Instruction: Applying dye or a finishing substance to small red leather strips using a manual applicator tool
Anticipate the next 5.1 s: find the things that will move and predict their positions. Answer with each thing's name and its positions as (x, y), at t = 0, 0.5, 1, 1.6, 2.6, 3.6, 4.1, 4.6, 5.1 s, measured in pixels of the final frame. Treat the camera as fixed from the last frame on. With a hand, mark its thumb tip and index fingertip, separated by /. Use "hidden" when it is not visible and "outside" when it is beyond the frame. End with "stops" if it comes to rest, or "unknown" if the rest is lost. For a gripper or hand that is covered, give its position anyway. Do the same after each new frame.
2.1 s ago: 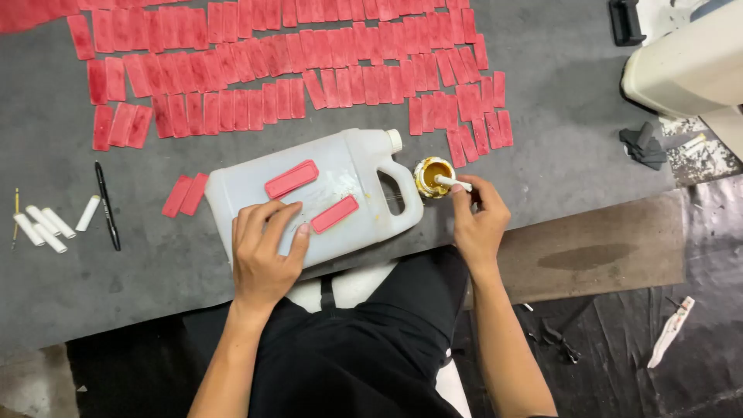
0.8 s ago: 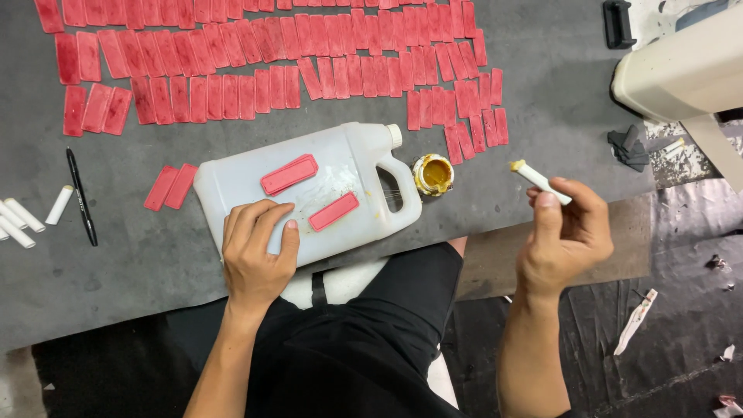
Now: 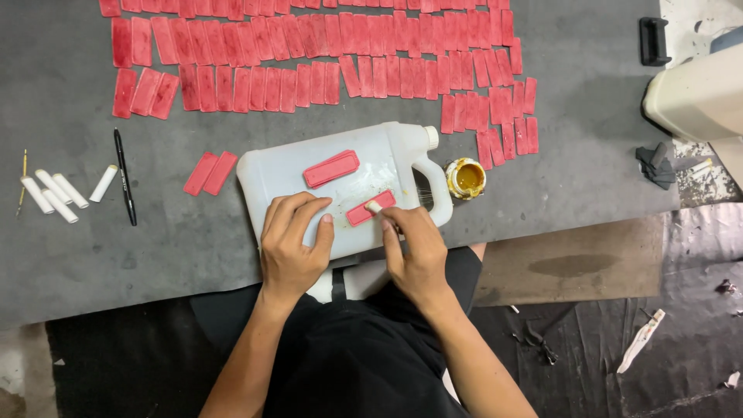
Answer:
white applicator stick: (381, 214) (390, 205) (359, 221) (365, 221) (350, 222) (397, 204) (383, 202) (386, 203) (399, 211)
right hand: (386, 217)/(380, 210) (393, 211)/(390, 205) (362, 226)/(360, 222) (369, 223)/(364, 220) (357, 227)/(350, 227) (405, 210)/(399, 208) (389, 207)/(383, 204) (391, 211)/(385, 208) (406, 215)/(401, 216)

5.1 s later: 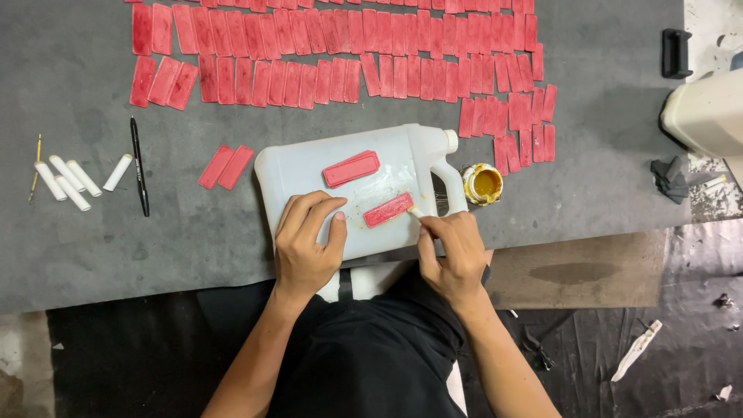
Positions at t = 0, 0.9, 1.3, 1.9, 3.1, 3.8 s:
white applicator stick: (419, 216) (401, 223) (395, 232) (389, 225) (401, 242) (443, 216)
left hand: (336, 208)/(344, 202) (337, 210)/(345, 203) (339, 210)/(346, 202) (340, 211)/(347, 204) (346, 216)/(352, 205) (368, 237)/(368, 220)
right hand: (426, 220)/(421, 221) (404, 234)/(401, 232) (397, 240)/(392, 239) (392, 235)/(388, 233) (408, 248)/(404, 245) (452, 223)/(453, 215)

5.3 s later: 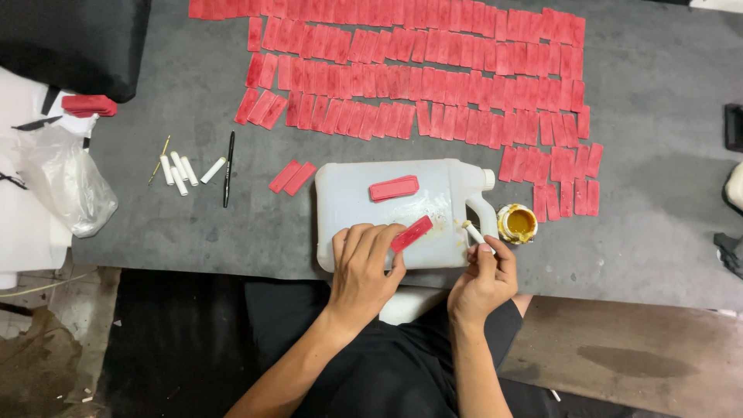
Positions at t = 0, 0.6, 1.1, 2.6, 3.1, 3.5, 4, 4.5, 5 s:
white applicator stick: (476, 235) (484, 223) (489, 220) (492, 235) (511, 252) (541, 246) (531, 222) (547, 244) (606, 234)
red leather strip: (411, 235) (282, 142) (290, 134) stops
red leather strip: (394, 188) (394, 188) (394, 188) (395, 187) (411, 210) (418, 221) (425, 222) stops
left hand: (397, 251)/(404, 229) (265, 151)/(264, 136) (268, 137)/(277, 124) (383, 204)/(384, 185) (404, 220)/(406, 209) (416, 238)/(415, 229) (411, 232)/(414, 225) (407, 230)/(410, 226) (402, 230)/(409, 224)
right hand: (485, 246)/(488, 239) (495, 236)/(497, 229) (498, 233)/(501, 225) (500, 247)/(503, 239) (519, 264)/(523, 258) (547, 254)/(550, 248) (532, 222)/(530, 217) (551, 246)/(549, 240) (610, 242)/(617, 238)

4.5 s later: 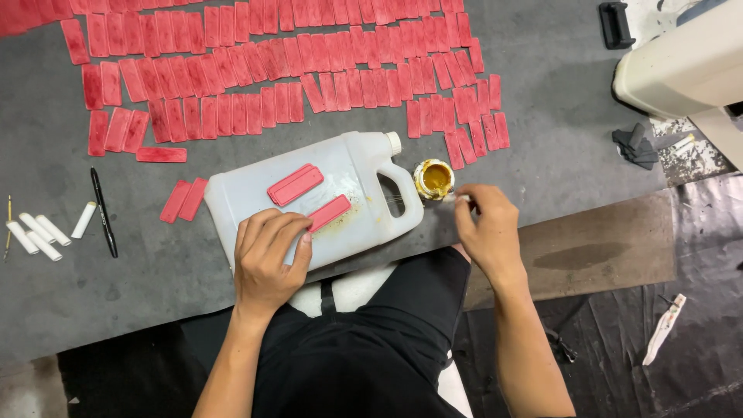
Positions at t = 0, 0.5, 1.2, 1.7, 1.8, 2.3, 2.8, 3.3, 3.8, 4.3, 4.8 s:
white applicator stick: (457, 197) (498, 178) (323, 220) (321, 212) (300, 226) (297, 224) (319, 215) (329, 206) (328, 203) (326, 203) (346, 214)
left hand: (306, 231)/(310, 225) (300, 232)/(306, 224) (276, 228)/(287, 221) (269, 227)/(280, 220) (266, 226)/(278, 219) (263, 226)/(275, 219) (262, 225)/(274, 217) (263, 225)/(275, 218) stops
right hand: (462, 198)/(458, 192) (504, 186)/(509, 180) (329, 224)/(325, 217) (328, 218)/(320, 214) (307, 233)/(300, 232) (305, 231)/(300, 229) (327, 220)/(320, 218) (338, 212)/(331, 210) (335, 210)/(328, 208) (335, 209)/(326, 207) (354, 220)/(348, 221)

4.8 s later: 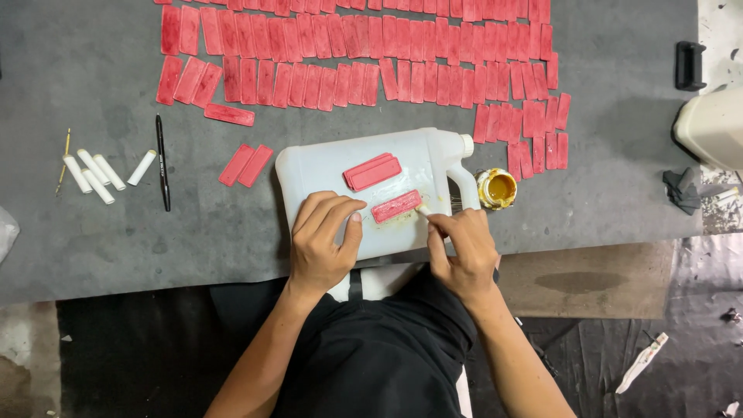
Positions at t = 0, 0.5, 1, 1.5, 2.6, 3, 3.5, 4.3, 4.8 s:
white applicator stick: (426, 212) (407, 219) (411, 217) (420, 204) (480, 232) (495, 237) (538, 252) (590, 247) (604, 215)
red leather strip: (396, 206) (396, 206) (396, 206) (396, 206) (404, 213) (415, 218) (529, 239) (560, 193) (568, 187)
left hand: (354, 210)/(365, 205) (354, 210)/(366, 205) (357, 212)/(368, 207) (360, 213)/(370, 208) (383, 224)/(388, 221) (395, 231)/(399, 228) (511, 231)/(512, 236) (554, 172)/(552, 175) (601, 149)/(614, 145)
right hand: (433, 220)/(428, 221) (412, 231)/(405, 230) (415, 226)/(409, 224) (420, 211)/(416, 210) (491, 240)/(487, 233) (503, 243)/(500, 236) (548, 260)/(546, 253) (594, 258)/(596, 251) (610, 226)/(611, 219)

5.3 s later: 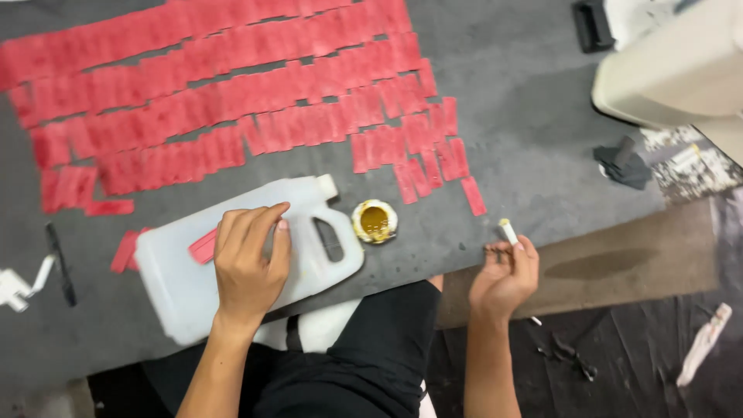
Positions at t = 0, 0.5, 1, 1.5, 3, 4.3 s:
white applicator stick: (510, 233) (398, 253) (388, 280) (394, 276) (388, 243) (251, 279)
red leather strip: (204, 247) (212, 240) (216, 245) (229, 277) (241, 279) (227, 284)
left hand: (280, 218)/(288, 203) (198, 261)/(190, 252) (208, 266)/(197, 263) (215, 293)/(214, 275) (211, 291)/(223, 284) (177, 295)/(189, 285)
right hand: (519, 247)/(521, 240) (411, 266)/(412, 259) (402, 292)/(401, 286) (405, 288)/(405, 278) (396, 241)/(390, 238) (263, 282)/(257, 277)

